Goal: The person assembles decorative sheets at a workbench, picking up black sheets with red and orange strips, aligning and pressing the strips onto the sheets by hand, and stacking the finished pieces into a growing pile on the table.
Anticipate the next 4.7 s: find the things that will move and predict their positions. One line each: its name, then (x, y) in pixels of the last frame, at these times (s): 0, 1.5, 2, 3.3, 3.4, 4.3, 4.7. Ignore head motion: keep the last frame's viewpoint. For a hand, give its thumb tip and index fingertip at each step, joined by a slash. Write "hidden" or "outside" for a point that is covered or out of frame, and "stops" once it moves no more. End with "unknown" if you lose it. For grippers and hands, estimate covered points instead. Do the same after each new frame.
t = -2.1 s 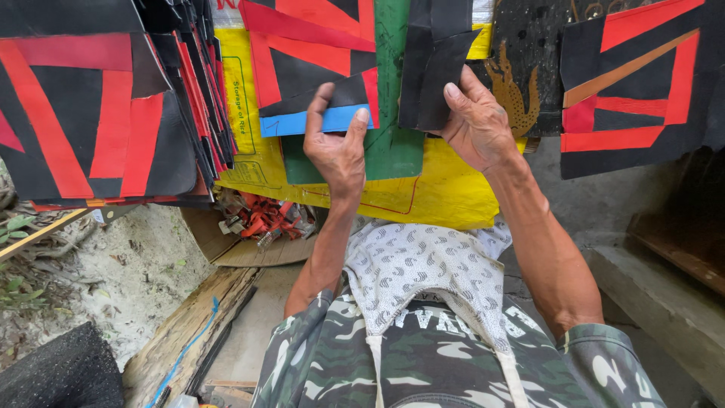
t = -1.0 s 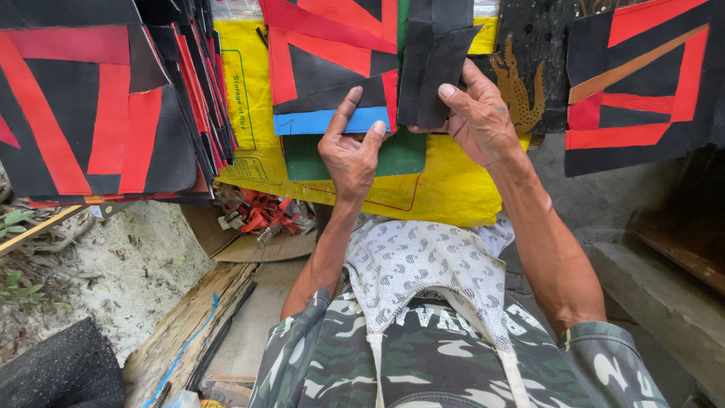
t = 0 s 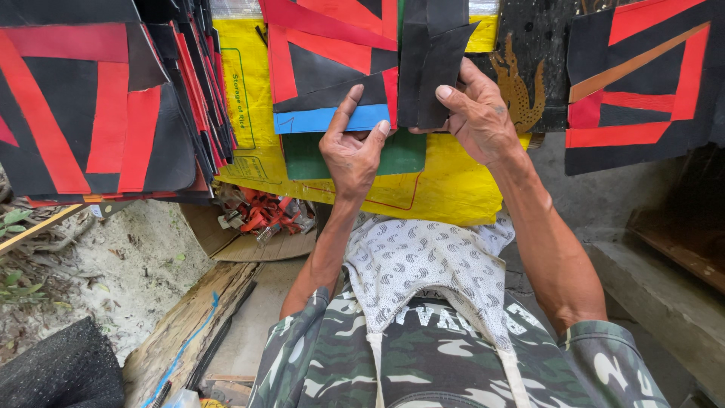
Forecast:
left hand: (384, 123)/(361, 87) (393, 121)/(366, 88) (393, 121)/(368, 88) (393, 109)/(374, 89) stops
right hand: (441, 90)/(431, 56) (405, 118)/(420, 79) (407, 119)/(424, 74) (410, 112)/(422, 81) stops

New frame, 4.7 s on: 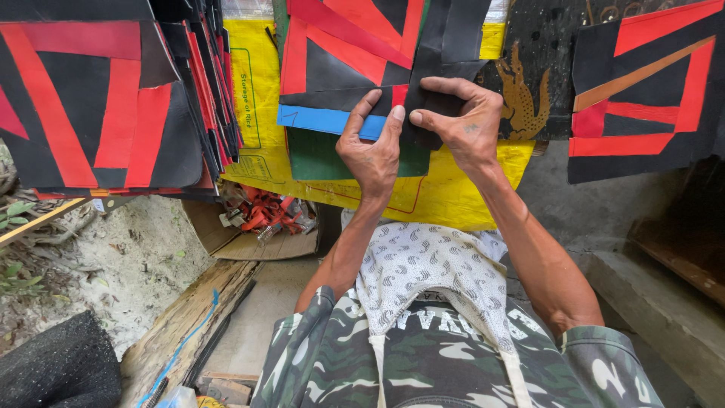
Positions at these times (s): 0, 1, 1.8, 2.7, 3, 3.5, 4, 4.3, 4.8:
left hand: (398, 108)/(379, 93) (397, 125)/(396, 101) (403, 76)/(394, 61) (403, 68)/(392, 61) (404, 69)/(391, 59) (403, 70)/(391, 63) (404, 68)/(390, 61) (401, 68)/(391, 57) (399, 29)/outside
right hand: (412, 117)/(425, 84) (426, 107)/(429, 70) (426, 104)/(431, 71) (427, 78)/(437, 47) (427, 80)/(437, 47) (424, 75)/(438, 53) (422, 74)/(436, 51) stops

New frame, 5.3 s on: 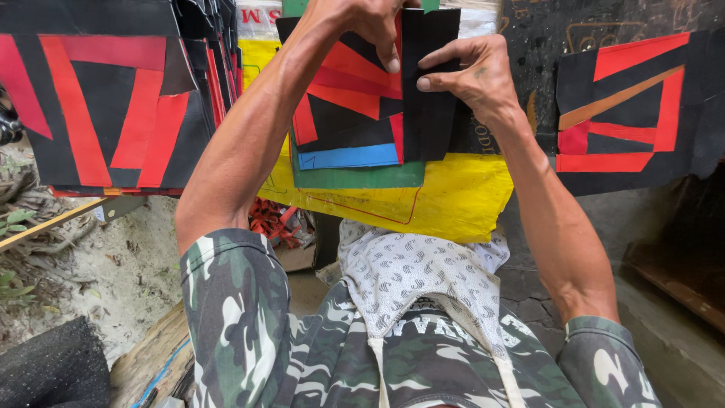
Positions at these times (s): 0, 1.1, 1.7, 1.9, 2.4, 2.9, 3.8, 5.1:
red and black patchwork sheet with blue strip: (344, 90) (346, 90) (343, 89) (343, 89) (346, 91) (353, 97) (348, 100) (346, 106)
black patchwork strip: (431, 86) (434, 89) (434, 89) (434, 89) (436, 92) (440, 99) (435, 104) (433, 112)
left hand: (394, 74)/(411, 23) (395, 75)/(416, 11) (396, 74)/(414, 12) (396, 73)/(415, 13) (403, 79)/(423, 8) (404, 81)/(425, 33) (399, 85)/(430, 23) (398, 82)/(428, 34)

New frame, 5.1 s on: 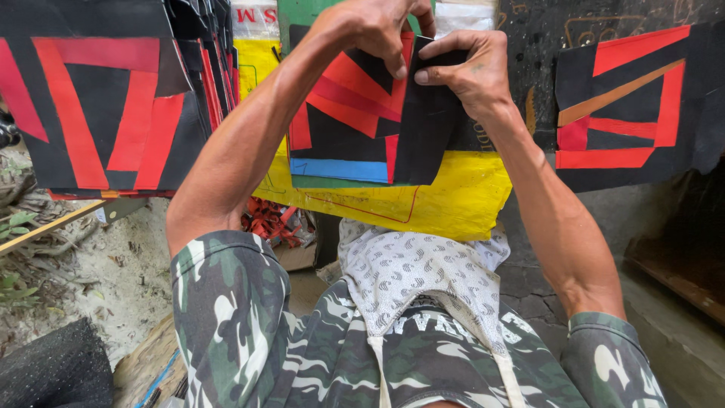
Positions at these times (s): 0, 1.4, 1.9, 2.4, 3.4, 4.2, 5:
black patchwork strip: (432, 110) (433, 112) (433, 113) (432, 112) (432, 116) (435, 114) (437, 96)
left hand: (396, 80)/(426, 30) (400, 62)/(419, 24) (401, 61)/(418, 24) (404, 52)/(417, 20) (410, 51)/(426, 15) (408, 68)/(422, 18) (399, 64)/(413, 18)
right hand: (416, 75)/(423, 50) (417, 72)/(426, 45) (417, 72)/(427, 44) (419, 59)/(429, 35) (419, 52)/(427, 38) (414, 77)/(442, 45) (424, 80)/(440, 28)

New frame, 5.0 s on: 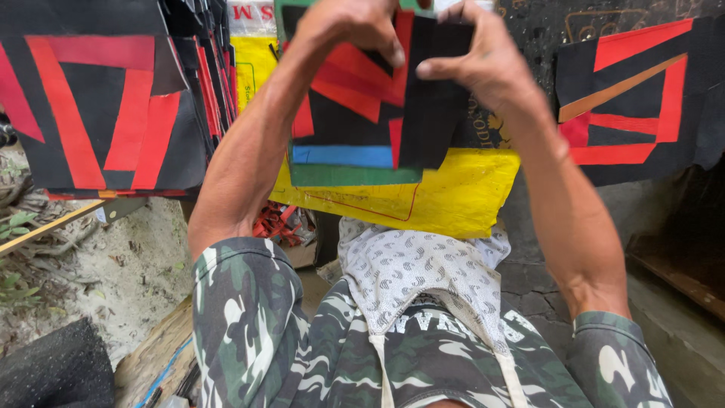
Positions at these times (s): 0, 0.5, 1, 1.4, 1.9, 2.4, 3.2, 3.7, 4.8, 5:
red and black patchwork sheet with blue strip: (346, 88) (347, 71) (350, 69) (353, 68) (365, 89) (351, 102) (366, 61) (365, 60) (351, 79) (347, 81)
black patchwork strip: (436, 93) (433, 49) (439, 45) (444, 50) (455, 83) (433, 124) (460, 47) (459, 45) (437, 97) (437, 98)
left hand: (398, 60)/(412, 14) (400, 17)/(389, 8) unknown
right hand: (423, 76)/(439, 24) (409, 42)/outside (424, 31)/outside (420, 47)/outside (451, 84)/(449, 62) (412, 126)/(420, 108) (437, 42)/outside (435, 39)/outside (415, 115)/(423, 94) (408, 117)/(418, 101)

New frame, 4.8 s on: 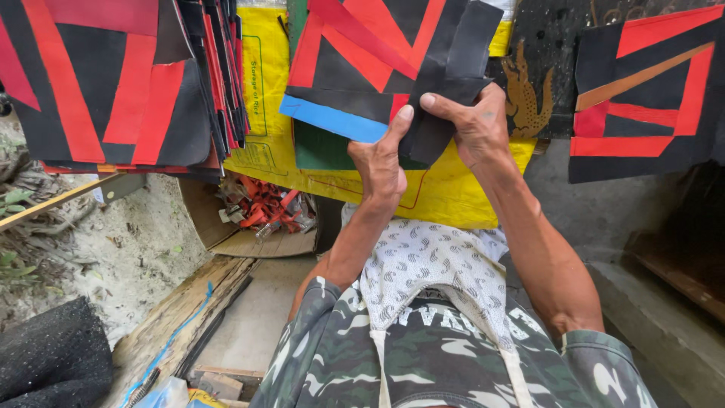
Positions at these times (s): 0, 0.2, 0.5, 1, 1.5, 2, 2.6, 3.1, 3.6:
red and black patchwork sheet with blue strip: (360, 60) (357, 61) (362, 59) (356, 59) (361, 51) (374, 38) (384, 55) (115, 74) (122, 87)
black patchwork strip: (450, 82) (450, 82) (456, 84) (455, 86) (457, 71) (467, 55) (483, 44) outside outside
left hand: (408, 113)/(390, 107) (409, 113)/(384, 97) (407, 108)/(388, 95) (404, 110)/(387, 100) (408, 110)/(398, 119) (407, 117)/(394, 106) (369, 124)/(361, 100) (143, 136)/(107, 120) (128, 142)/(91, 136)
right hand: (426, 100)/(435, 78) (418, 102)/(429, 85) (427, 105)/(434, 82) (419, 110)/(428, 100) (430, 92)/(443, 71) (421, 101)/(438, 72) (452, 115)/(468, 81) (480, 50)/outside (463, 84)/(468, 53)

